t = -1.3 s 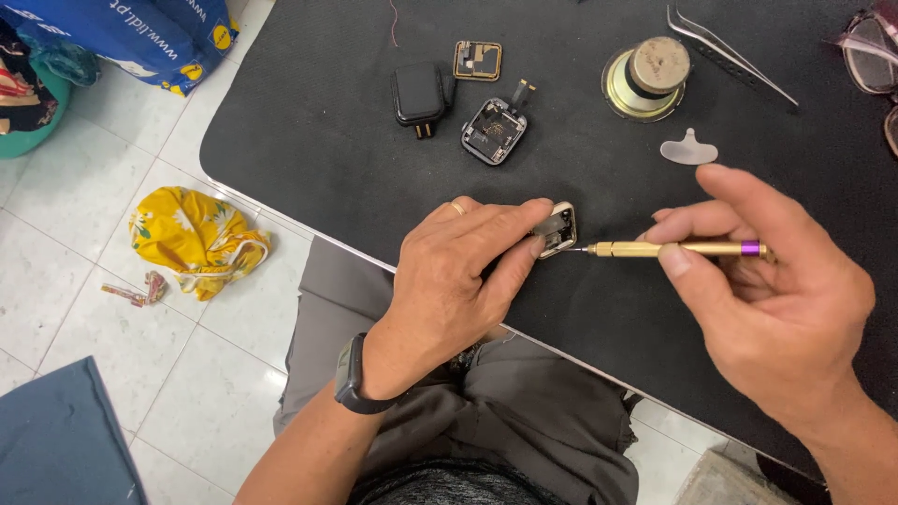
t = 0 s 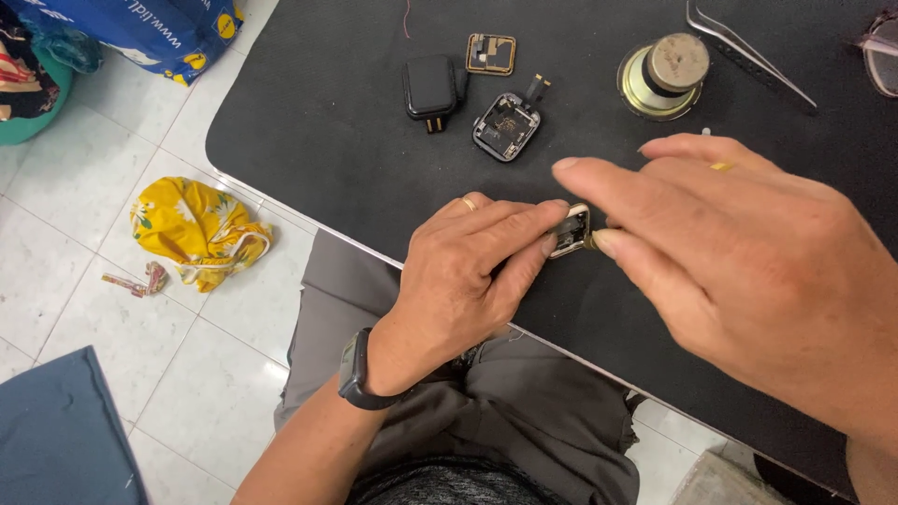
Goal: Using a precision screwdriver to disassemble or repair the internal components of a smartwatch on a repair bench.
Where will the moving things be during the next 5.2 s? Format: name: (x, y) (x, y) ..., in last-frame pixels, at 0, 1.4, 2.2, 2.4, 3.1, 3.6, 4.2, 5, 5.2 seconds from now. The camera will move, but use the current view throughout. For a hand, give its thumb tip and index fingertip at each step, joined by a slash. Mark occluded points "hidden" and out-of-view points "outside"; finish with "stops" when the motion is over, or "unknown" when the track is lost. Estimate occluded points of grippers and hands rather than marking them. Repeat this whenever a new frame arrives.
gold precision screwdriver with purple band: (595, 240) (687, 210) (681, 219) (676, 222) stops
right hand: (604, 220)/(572, 177) (696, 195)/(711, 198) (682, 198)/(701, 207) (678, 204)/(696, 214) (673, 207)/(688, 221) (675, 206)/(695, 220) (671, 208)/(689, 221) (678, 212)/(688, 211) (678, 216)/(688, 206)

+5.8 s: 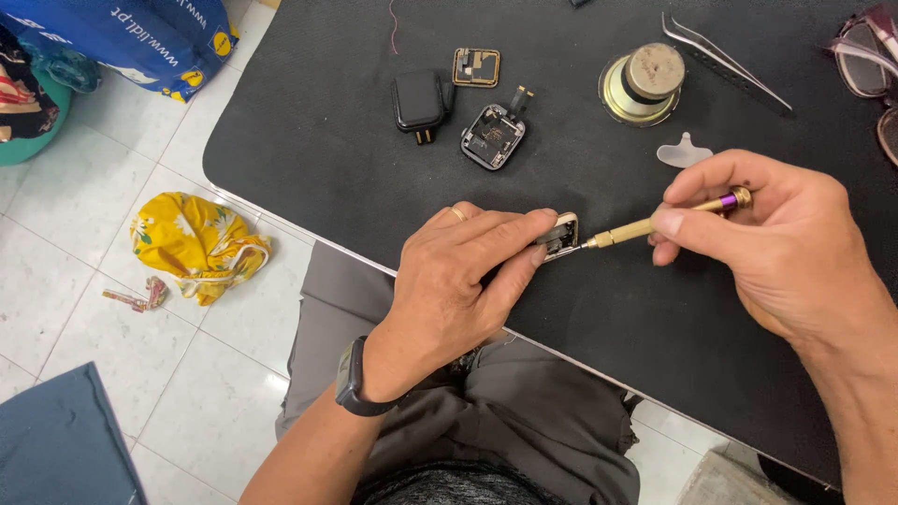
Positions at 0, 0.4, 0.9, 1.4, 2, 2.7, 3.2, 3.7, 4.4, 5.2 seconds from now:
gold precision screwdriver with purple band: (651, 224) (653, 223) (652, 225) (652, 225) (654, 224) (657, 222) (656, 222) (656, 225) (658, 225) (688, 233)
right hand: (657, 219)/(667, 207) (658, 221)/(666, 207) (656, 224)/(664, 211) (656, 225)/(664, 209) (660, 223)/(664, 204) (665, 212)/(665, 199) (663, 213)/(664, 197) (664, 216)/(664, 200) (663, 218)/(666, 198) (705, 200)/(704, 192)

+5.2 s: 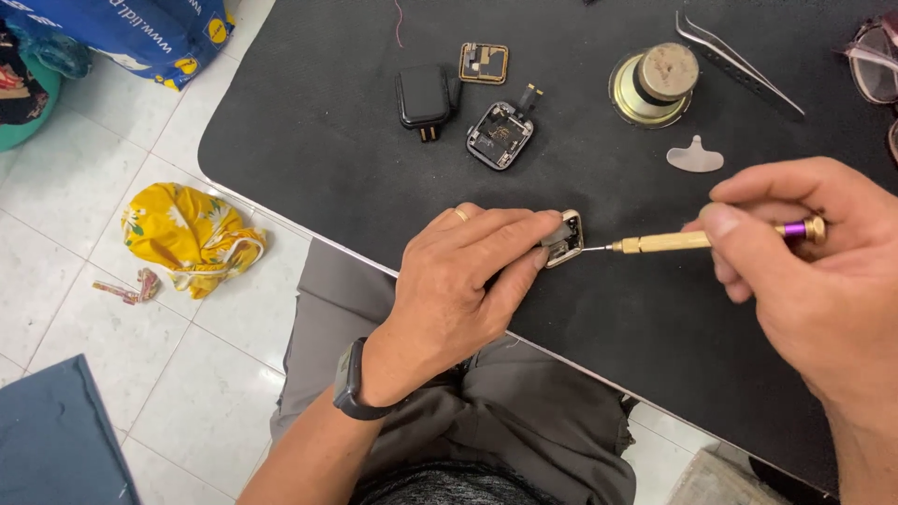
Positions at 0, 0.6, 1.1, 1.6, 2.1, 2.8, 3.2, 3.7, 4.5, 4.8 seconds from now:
gold precision screwdriver with purple band: (699, 238) (689, 216) (683, 218) (700, 224) (695, 265) (684, 271) (677, 281) (683, 276) (665, 255) (656, 252)
open pale gold smartwatch case: (561, 238) (542, 228) (548, 216) stops
left hand: (542, 245)/(556, 219) (566, 244)/(561, 226) (570, 237)/(571, 228) (563, 226)/(564, 229) (561, 225)/(562, 225) (560, 226)/(562, 226) (559, 227)/(562, 229) (560, 224)/(564, 228) (555, 227)/(556, 229) (550, 224)/(551, 228)
right hand: (718, 206)/(717, 197) (711, 189)/(695, 175) (705, 187)/(685, 169) (745, 194)/(740, 178) (738, 248)/(725, 236) (710, 255)/(704, 233) (704, 262)/(701, 255) (711, 256)/(709, 246) (641, 232)/(654, 185) (618, 236)/(633, 188)

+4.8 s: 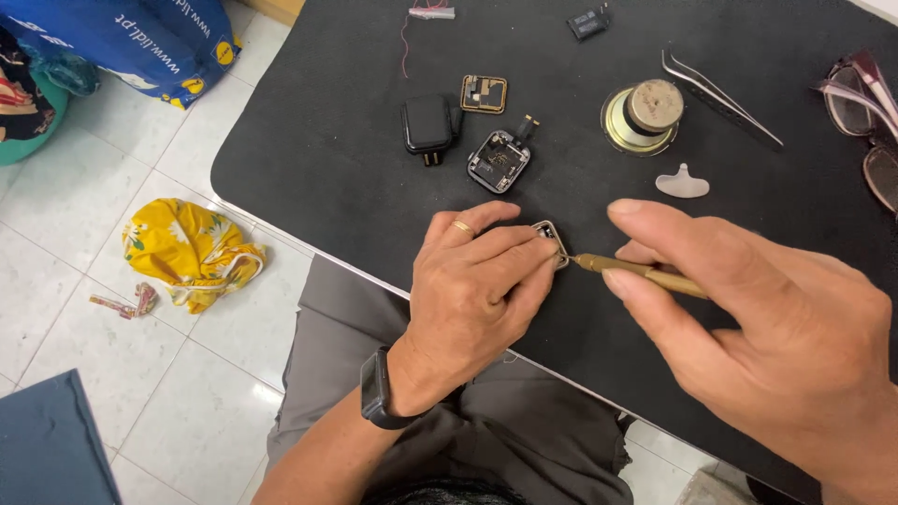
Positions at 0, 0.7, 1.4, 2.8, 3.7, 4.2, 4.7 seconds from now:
gold precision screwdriver with purple band: (651, 275) (667, 266) (708, 212) (657, 315) (650, 309) (647, 309) (618, 312)
open pale gold smartwatch case: (546, 243) (548, 243) (549, 257) (561, 280) stops
left hand: (552, 246)/(552, 250) (555, 251)/(556, 246) (543, 256)/(542, 242) (541, 288)/(558, 266) stops
right hand: (616, 260)/(629, 216) (638, 244)/(663, 193) (710, 188)/(733, 117) (639, 262)/(643, 246) (628, 255)/(628, 243) (622, 257)/(624, 242) (582, 290)/(596, 254)

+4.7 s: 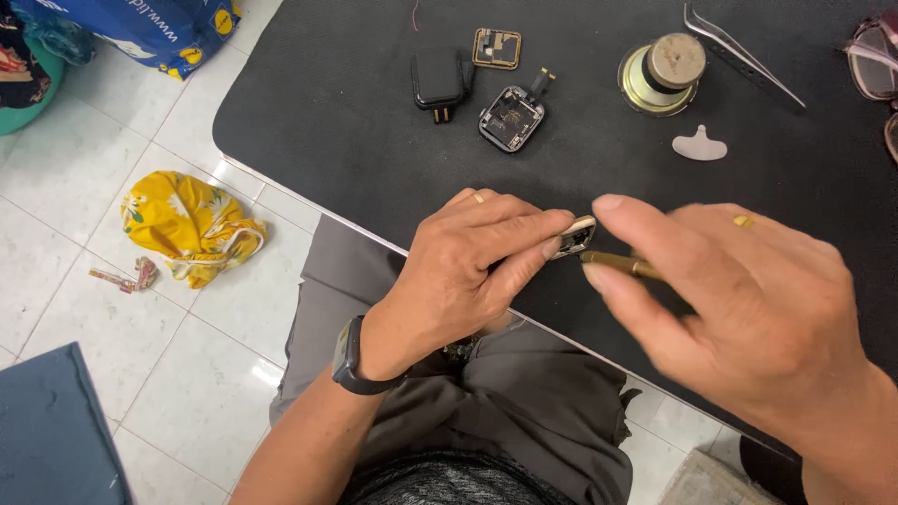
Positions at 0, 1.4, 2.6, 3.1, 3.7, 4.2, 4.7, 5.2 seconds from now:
gold precision screwdriver with purple band: (634, 267) (594, 263) (591, 266) (581, 265) (582, 265) (586, 265) (634, 269) (676, 253)
left hand: (554, 243)/(572, 220) (552, 243)/(570, 216) (553, 243)/(570, 218) (552, 242)/(572, 216) (553, 241)/(571, 217) (554, 241)/(572, 216) (562, 234)/(568, 208) (558, 223)/(570, 199)
right hand: (597, 247)/(614, 206) (631, 239)/(597, 229) (637, 259)/(607, 244) (634, 254)/(597, 253) (616, 263)/(596, 257) (608, 273)/(596, 256) (609, 259)/(625, 228) (647, 236)/(669, 194)

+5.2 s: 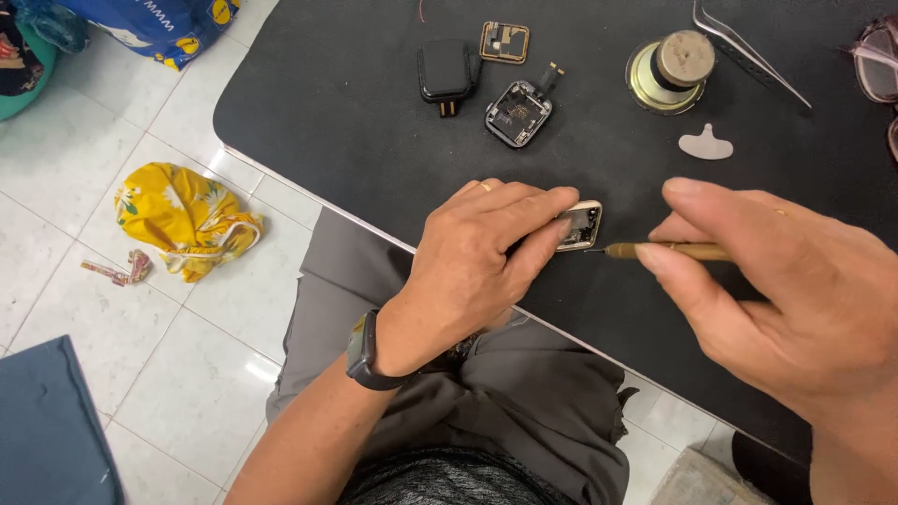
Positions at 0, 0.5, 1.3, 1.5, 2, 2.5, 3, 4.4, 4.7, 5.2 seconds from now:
gold precision screwdriver with purple band: (682, 251) (670, 244) (705, 206) (711, 238) (757, 280) (794, 264) (736, 233) (723, 201) (758, 233) (716, 278)
open pale gold smartwatch case: (577, 227) (582, 233) (580, 231) (580, 232) (588, 246) (578, 236) (564, 212) (564, 212) (613, 212) (593, 209)
left hand: (563, 219)/(575, 195) (565, 228)/(580, 202) (556, 226)/(573, 209) (556, 225)/(573, 207) (567, 250)/(585, 236) (563, 237)/(576, 221) (661, 251)/(650, 221) unknown
right hand: (653, 234)/(677, 191) (642, 220)/(681, 180) (707, 169)/(759, 100) (702, 233)/(771, 132) (788, 281)/(836, 221) (840, 263)/(824, 254) (765, 248)/(793, 251) (732, 229)/(722, 202) (767, 255)/(757, 227) (712, 273)/(719, 265)

